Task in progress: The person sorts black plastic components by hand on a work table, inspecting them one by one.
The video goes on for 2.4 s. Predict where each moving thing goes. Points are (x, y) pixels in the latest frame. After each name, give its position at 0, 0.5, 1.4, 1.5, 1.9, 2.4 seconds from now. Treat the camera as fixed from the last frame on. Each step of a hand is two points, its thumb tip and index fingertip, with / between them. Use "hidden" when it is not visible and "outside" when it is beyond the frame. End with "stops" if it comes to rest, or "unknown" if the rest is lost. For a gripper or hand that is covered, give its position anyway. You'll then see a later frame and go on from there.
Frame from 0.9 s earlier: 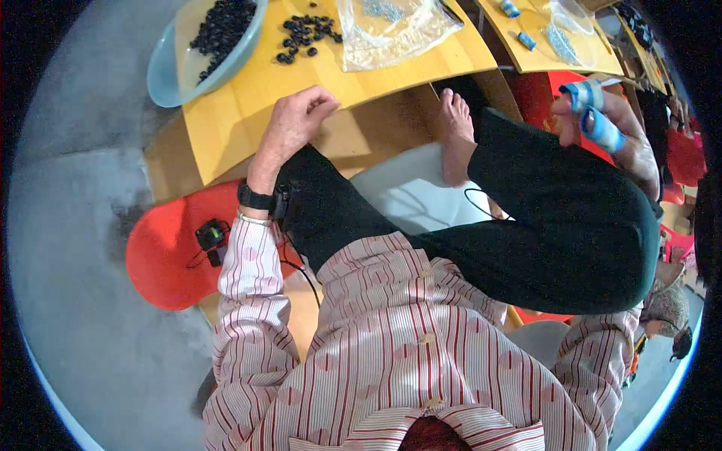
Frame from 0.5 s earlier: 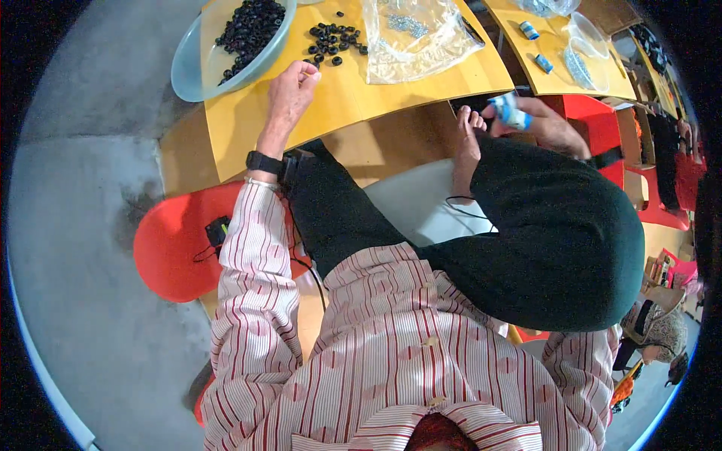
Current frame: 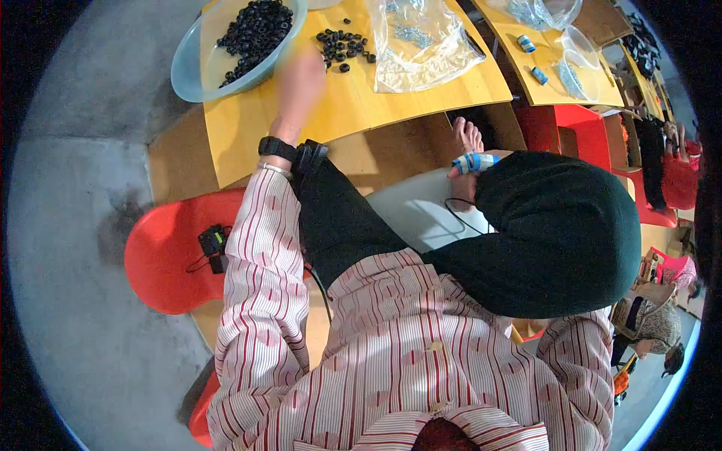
small black plastic ring component: (344, 68) (341, 70) (338, 95) stops
left hand: (321, 68)/(317, 62) (340, 77)/(343, 63) (344, 97)/(333, 91) (345, 97)/(333, 91) (348, 100)/(338, 92) (349, 99)/(340, 92)
right hand: (454, 132)/(459, 120) (439, 137)/(448, 120) (439, 51)/(433, 37) (435, 49)/(429, 35) (426, 46)/(420, 31) (437, 47)/(418, 28)

